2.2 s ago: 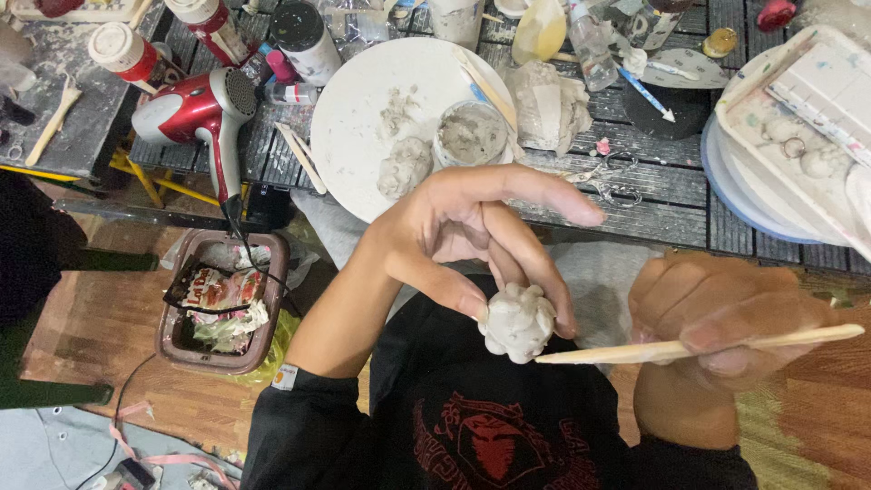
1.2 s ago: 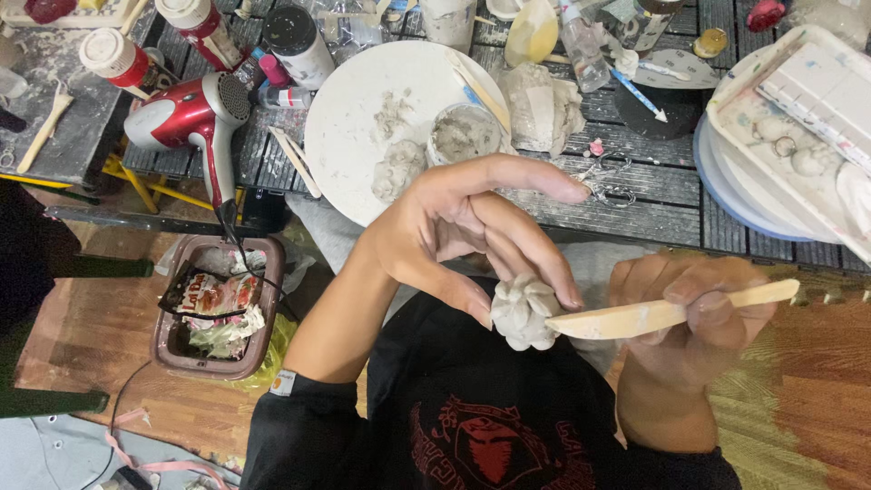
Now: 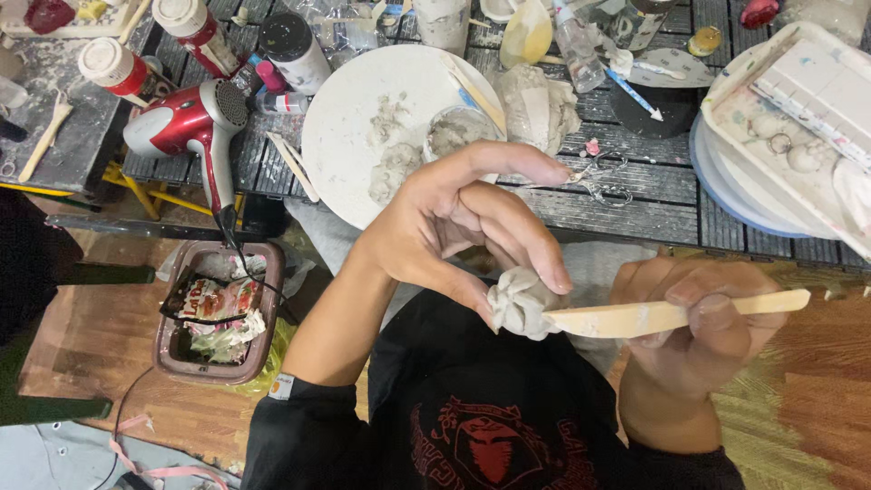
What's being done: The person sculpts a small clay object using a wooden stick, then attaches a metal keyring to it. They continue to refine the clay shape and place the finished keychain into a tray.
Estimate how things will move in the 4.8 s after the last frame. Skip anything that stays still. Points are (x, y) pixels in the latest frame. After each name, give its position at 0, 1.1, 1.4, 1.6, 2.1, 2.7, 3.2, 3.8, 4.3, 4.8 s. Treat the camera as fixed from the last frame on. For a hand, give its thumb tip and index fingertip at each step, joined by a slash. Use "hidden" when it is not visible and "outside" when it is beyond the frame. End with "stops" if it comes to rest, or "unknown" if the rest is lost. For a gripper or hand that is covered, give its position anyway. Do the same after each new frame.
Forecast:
small gray clay figure: (523, 304) (528, 284) (530, 282) (538, 276) (544, 269) (548, 273) (549, 278) (525, 286) (475, 275) (507, 247)
knife-shaped wooden sculpting tool: (674, 314) (681, 324) (684, 324) (691, 321) (696, 326) (695, 334) (693, 339) (726, 328) (724, 322) (696, 324)
left hand: (490, 313)/(555, 163) (502, 308)/(543, 147) (505, 308)/(541, 141) (510, 301)/(527, 133) (532, 296)/(475, 137) (530, 301)/(468, 151) (530, 307)/(469, 166) (505, 306)/(517, 134) (439, 284)/(528, 85) (487, 274)/(505, 70)
right hand: (715, 306)/(684, 291) (717, 312)/(695, 300) (721, 316)/(706, 300) (729, 311)/(715, 299) (735, 324)/(712, 311) (727, 335)/(697, 322) (725, 343)/(696, 329) (785, 347)/(746, 322) (779, 332)/(736, 309) (745, 336)/(718, 317)

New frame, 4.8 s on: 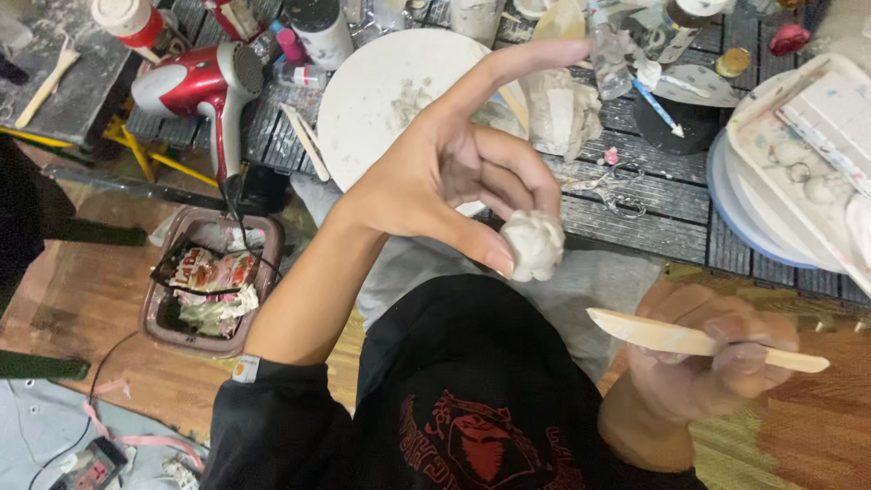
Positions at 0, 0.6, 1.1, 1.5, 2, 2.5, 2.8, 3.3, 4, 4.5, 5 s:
small gray clay figure: (532, 245) (537, 260) (539, 270) (539, 272) (536, 274) (533, 280) (530, 283) stops
knife-shaped wooden sculpting tool: (705, 343) (686, 316) (672, 318) (668, 319) (669, 328) (679, 354) (672, 349) (698, 348) (698, 330) (687, 319) (707, 332)
left hand: (509, 270)/(551, 61) (511, 278)/(555, 61) (512, 285)/(562, 71) (513, 285)/(562, 79) (504, 282)/(569, 81) (498, 287)/(575, 80) (493, 288)/(572, 88) (498, 292)/(577, 95) (496, 296)/(578, 100) (500, 292)/(578, 99) (502, 278)/(583, 98)
right hand: (755, 360)/(728, 338) (735, 327)/(703, 313) (716, 327)/(683, 312) (706, 325)/(665, 313) (708, 332)/(690, 316) (723, 365)/(689, 346) (707, 353)/(678, 339) (733, 344)/(721, 336) (759, 327)/(693, 311) (753, 322)/(696, 298) (747, 348)/(704, 307)

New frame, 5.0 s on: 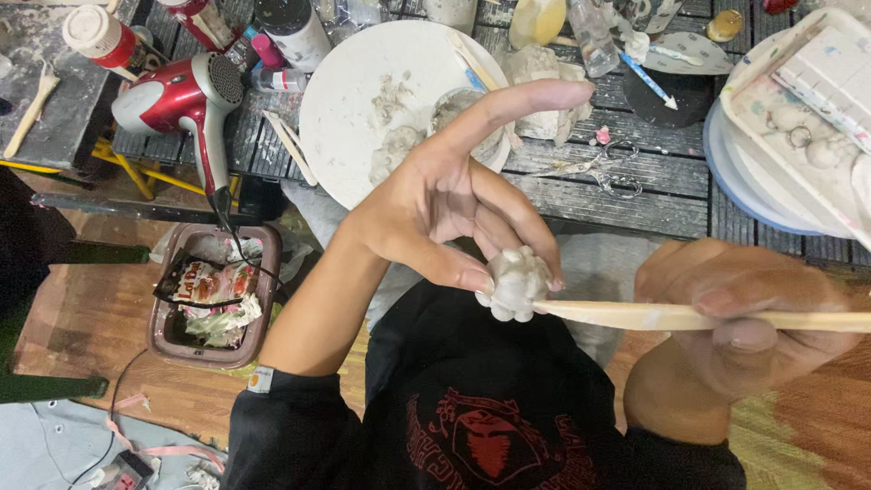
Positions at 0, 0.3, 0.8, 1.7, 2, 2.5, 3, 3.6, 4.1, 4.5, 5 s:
small gray clay figure: (514, 283) (512, 283) (511, 273) (483, 252) (490, 255) (497, 250) (505, 253) (507, 256) stops
knife-shaped wooden sculpting tool: (702, 317) (696, 312) (700, 300) (645, 287) (646, 286) (650, 303) (641, 320) (643, 329) (642, 336) (660, 334) (680, 337)
left hand: (486, 277)/(558, 84) (484, 276)/(552, 86) (484, 276)/(546, 80) (444, 252)/(508, 61) (453, 254)/(515, 60) (461, 255)/(519, 53) (472, 264)/(531, 59) (471, 267)/(530, 68) (476, 266)/(532, 64) stops
right hand: (744, 331)/(699, 291) (734, 323)/(694, 291) (726, 308)/(690, 284) (681, 300)/(662, 269) (680, 294)/(662, 274) (687, 310)/(681, 287) (663, 330)/(662, 308) (668, 331)/(675, 310) (661, 339)/(656, 317) (680, 345)/(672, 322) (710, 354)/(697, 323)

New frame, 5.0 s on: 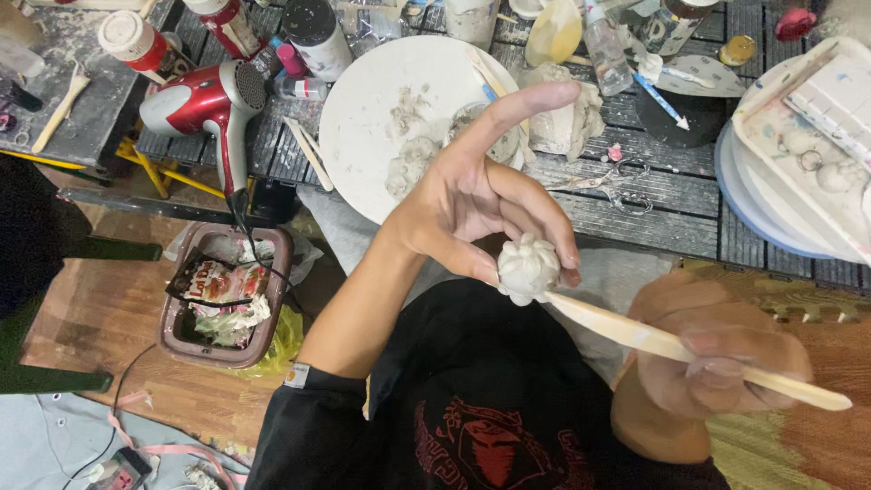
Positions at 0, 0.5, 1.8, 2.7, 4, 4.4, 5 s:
small gray clay figure: (527, 269) (525, 273) (526, 275) (525, 275) (543, 231) stops
knife-shaped wooden sculpting tool: (691, 353) (677, 346) (747, 331) (688, 343) (695, 324) (683, 295) (679, 291)
left hand: (497, 278)/(558, 83) (492, 280)/(558, 90) (493, 282)/(572, 113) (496, 286)/(554, 103) (526, 259)/(521, 63) (526, 247)/(500, 50) (522, 249)/(509, 64)
right hand: (722, 371)/(709, 340) (697, 348)/(688, 325) (780, 322)/(744, 316) (713, 351)/(696, 329) (729, 356)/(725, 324) (708, 309)/(725, 288) (710, 296)/(704, 284)

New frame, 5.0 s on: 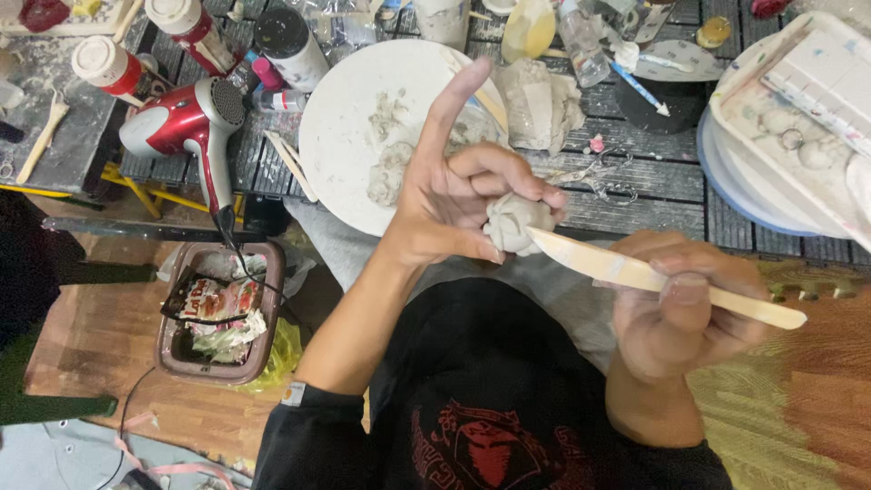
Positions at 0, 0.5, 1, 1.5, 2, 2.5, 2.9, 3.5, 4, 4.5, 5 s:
small gray clay figure: (519, 225) (511, 225) (518, 265) (521, 298) (489, 210) (493, 224) (493, 234) (497, 246) (499, 254) (509, 260) (510, 265)
knife-shaped wooden sculpting tool: (661, 280) (654, 296) (677, 319) (672, 351) (640, 290) (627, 293) (631, 303) (635, 312) (640, 315) (636, 298) (627, 293)
left hand: (501, 250)/(475, 66) (501, 259)/(452, 103) (508, 300)/(448, 119) (513, 332)/(429, 185) (499, 243)/(375, 169) (502, 254)/(378, 182) (501, 262)/(374, 188) (501, 275)/(377, 193) (500, 281)/(376, 191) (513, 292)/(392, 195) (513, 295)/(395, 195)
right hand: (691, 284)/(685, 273) (676, 300)/(670, 283) (704, 322)/(689, 309) (702, 354)/(684, 336) (664, 309)/(645, 283) (655, 302)/(644, 279) (663, 316)/(649, 292) (659, 326)/(647, 304) (667, 328)/(653, 306) (675, 311)/(660, 286) (668, 299)/(645, 285)

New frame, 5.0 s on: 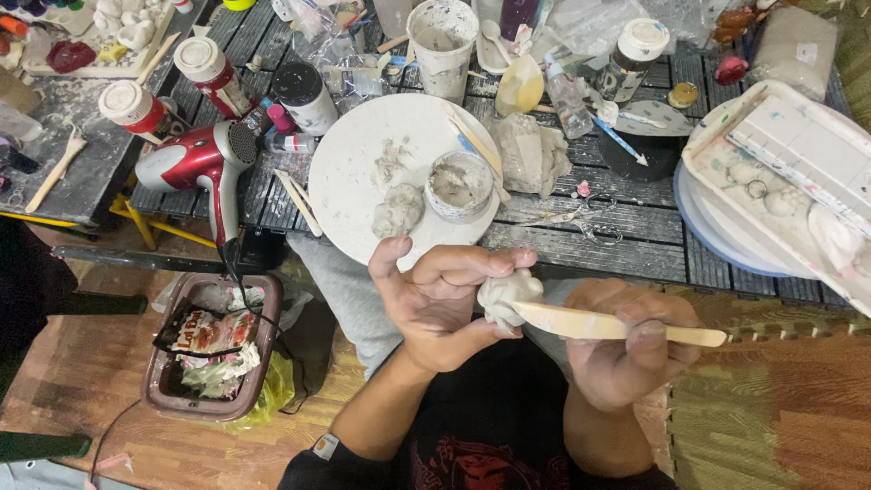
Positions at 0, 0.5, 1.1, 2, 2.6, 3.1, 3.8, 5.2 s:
small gray clay figure: (509, 298) (509, 316) (514, 326) (514, 328) (512, 329) (513, 326) stops
knife-shaped wooden sculpting tool: (616, 327) (656, 348) (651, 355) (656, 355) (654, 354) (658, 356) (650, 352) (675, 373)
left hand: (512, 326)/(405, 231) (479, 325)/(421, 197) (494, 347)/(431, 215) (480, 334)/(438, 213) (483, 329)/(445, 207) (485, 327)/(448, 203) (486, 327)/(449, 205) (496, 342)/(440, 218)
right hand: (654, 332)/(633, 319) (703, 340)/(668, 332) (686, 347)/(663, 337) (696, 350)/(671, 341) (689, 349)/(673, 339) (695, 353)/(670, 343) (679, 345)/(662, 338) (708, 371)/(690, 361)

